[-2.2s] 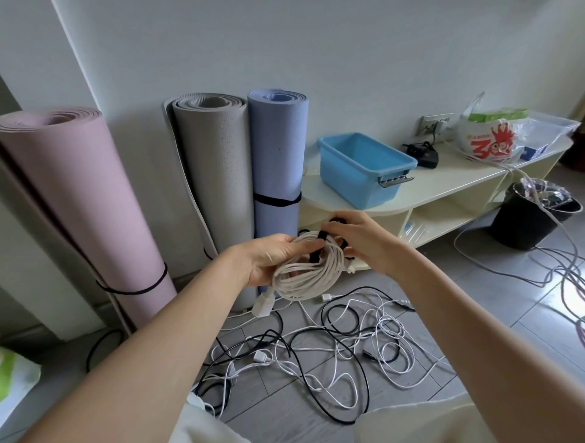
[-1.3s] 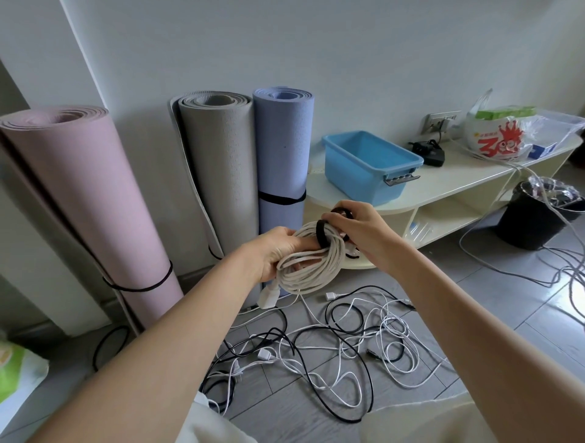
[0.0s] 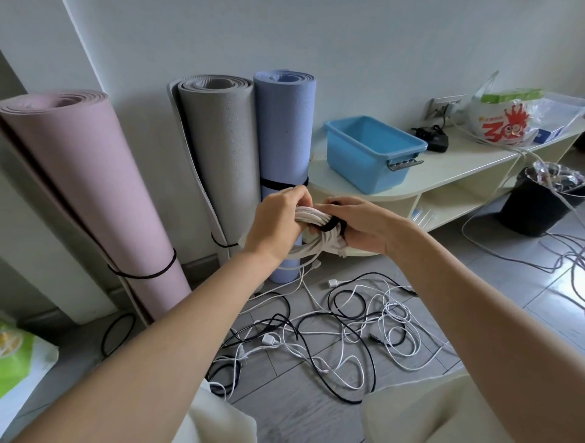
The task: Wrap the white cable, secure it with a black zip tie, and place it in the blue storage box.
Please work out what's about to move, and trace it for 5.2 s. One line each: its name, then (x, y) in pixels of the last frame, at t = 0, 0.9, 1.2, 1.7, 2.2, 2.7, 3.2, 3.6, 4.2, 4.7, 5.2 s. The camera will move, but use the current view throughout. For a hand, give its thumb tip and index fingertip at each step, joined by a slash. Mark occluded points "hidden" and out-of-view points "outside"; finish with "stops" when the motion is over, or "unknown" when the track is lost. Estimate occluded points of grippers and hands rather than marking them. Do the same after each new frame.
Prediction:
coiled white cable: (315, 236) (309, 243) (299, 249) (304, 252) (303, 257) (311, 248) (318, 246) (302, 241) (302, 229) (299, 235) (304, 244)
black cable tie strap: (333, 223) (334, 214) (331, 215) (323, 217) (324, 218) (330, 218) (333, 219) (314, 216) (307, 191) (306, 198) (319, 213)
left hand: (306, 218)/(307, 213) (325, 211)/(325, 211) (314, 222)/(314, 220) (318, 221)/(320, 231) (335, 226)/(323, 230) (330, 212)/(326, 205) (330, 236)/(335, 222) (320, 223)/(311, 222) (307, 204)/(311, 204) (305, 203)/(306, 213) (319, 220)/(321, 231)
right hand: (310, 211)/(309, 219) (326, 189)/(329, 202) (317, 227)/(319, 225) (327, 206)/(334, 205) (324, 208)/(329, 208) (320, 208)/(331, 214) (324, 220)/(327, 221) (319, 195)/(327, 195) (309, 210)/(311, 188) (305, 198)/(310, 200) (314, 203)/(323, 207)

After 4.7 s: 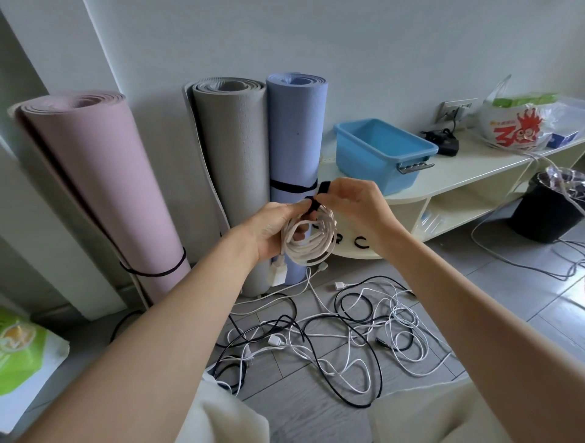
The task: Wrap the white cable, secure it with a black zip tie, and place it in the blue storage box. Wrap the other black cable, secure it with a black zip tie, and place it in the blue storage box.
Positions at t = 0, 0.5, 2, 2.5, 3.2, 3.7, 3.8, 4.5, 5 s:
coiled white cable: (308, 237) (313, 245) (398, 122) (382, 145) stops
black cable tie strap: (314, 200) (328, 215) (409, 105) (379, 139) stops
thick black cable: (275, 327) (275, 327) (275, 327) (275, 327) (289, 326) (301, 269) (307, 242) (330, 209) (345, 212)
left hand: (315, 204)/(316, 214) (329, 221)/(331, 233) (332, 146)/(338, 146) (345, 178)/(356, 172) (287, 300)/(298, 299) (306, 261)/(307, 272) (310, 240)/(309, 255) (322, 206)/(315, 222) (290, 236)/(283, 254)
right hand: (316, 199)/(321, 201) (324, 204)/(333, 208) (406, 117)/(402, 125) (404, 134)/(405, 134) (311, 317)/(309, 318) (307, 257)/(310, 269) (316, 232)/(314, 245) (332, 223)/(323, 205) (421, 196)/(417, 185)

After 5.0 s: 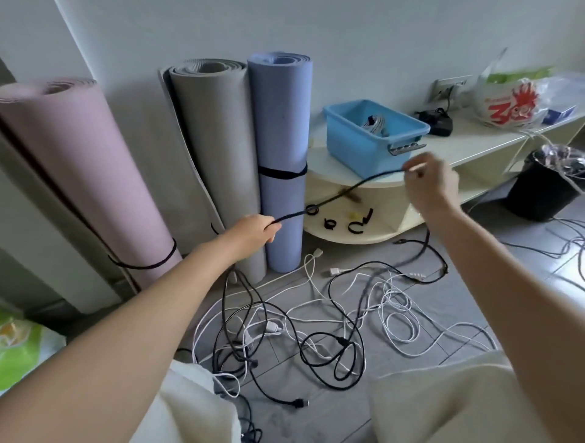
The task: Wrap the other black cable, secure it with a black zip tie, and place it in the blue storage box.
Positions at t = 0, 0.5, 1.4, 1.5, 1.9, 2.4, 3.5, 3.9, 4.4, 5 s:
thick black cable: (336, 196) (335, 165) (309, 215) (312, 200) (309, 212) (310, 149) (320, 196) (318, 182) (298, 208) (291, 197)
left hand: (278, 222)/(271, 240) (277, 209)/(268, 227) (303, 215)/(294, 220) (279, 217)/(270, 220) (294, 213)/(291, 216) (263, 186)/(270, 197) (298, 199)/(282, 219) (310, 184)/(313, 214) (302, 167)/(313, 162) (287, 193)/(298, 214)
right hand: (411, 176)/(406, 165) (398, 144)/(386, 145) (324, 214)/(311, 222) (347, 187)/(333, 189) (311, 222)/(311, 226) (370, 202)/(367, 201) (362, 204)/(361, 182) (345, 177)/(345, 191) (305, 241)/(307, 244) (328, 172)/(325, 176)

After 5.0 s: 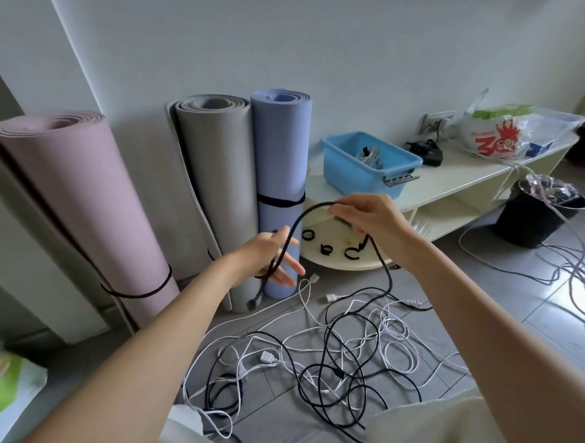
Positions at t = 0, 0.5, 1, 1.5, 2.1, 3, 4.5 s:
thick black cable: (292, 230) (311, 229) (262, 209) (302, 252) (280, 198) (314, 252) (322, 243)
left hand: (288, 226)/(298, 246) (317, 180)/(367, 194) (223, 175)/(236, 172) (329, 222)/(350, 246) (256, 165)/(275, 161) (332, 222)/(351, 238) (362, 231)/(407, 224)
right hand: (329, 208)/(327, 212) (333, 209)/(332, 239) (325, 237)/(321, 242) (312, 238)/(321, 232) (336, 237)/(346, 261) (378, 178)/(386, 201) (323, 217)/(322, 221)

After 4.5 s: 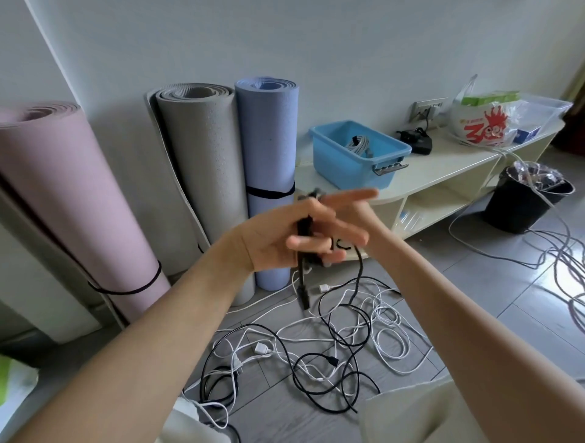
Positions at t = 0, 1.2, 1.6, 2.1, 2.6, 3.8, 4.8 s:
thick black cable: (308, 233) (296, 215) (236, 203) (294, 265) (313, 241) (220, 202) (304, 185)
left hand: (346, 219)/(390, 211) (310, 165)/(335, 160) (229, 160)/(224, 160) (338, 273)/(352, 276) (324, 232)/(338, 236) (226, 154)/(233, 188) (281, 135)/(295, 165)
right hand: (310, 207)/(309, 211) (318, 224)/(322, 242) (291, 260)/(309, 269) (317, 244)/(321, 240) (307, 192)/(322, 237) (285, 241)/(318, 248) (324, 200)/(340, 230)

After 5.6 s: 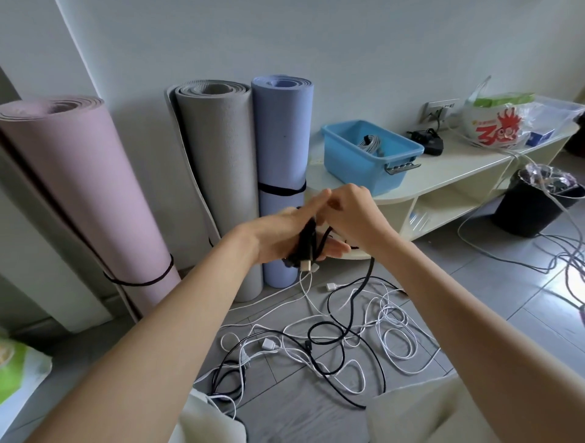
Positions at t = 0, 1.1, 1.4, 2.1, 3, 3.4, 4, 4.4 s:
thick black cable: (306, 243) (261, 195) (301, 242) (278, 190) (317, 244) (324, 264) (306, 187) (232, 218)
left hand: (336, 193)/(340, 233) (278, 159)/(292, 179) (330, 192)/(328, 233) (260, 146)/(256, 165) (352, 209)/(330, 241) (350, 266)/(343, 274) (308, 153)/(316, 154) (235, 184)/(240, 194)
right hand: (316, 199)/(323, 221) (303, 212)/(320, 235) (315, 186)/(326, 213) (318, 213)/(336, 236) (344, 176)/(355, 210) (348, 178)/(368, 211) (327, 215)/(330, 235) (313, 218)/(329, 242)

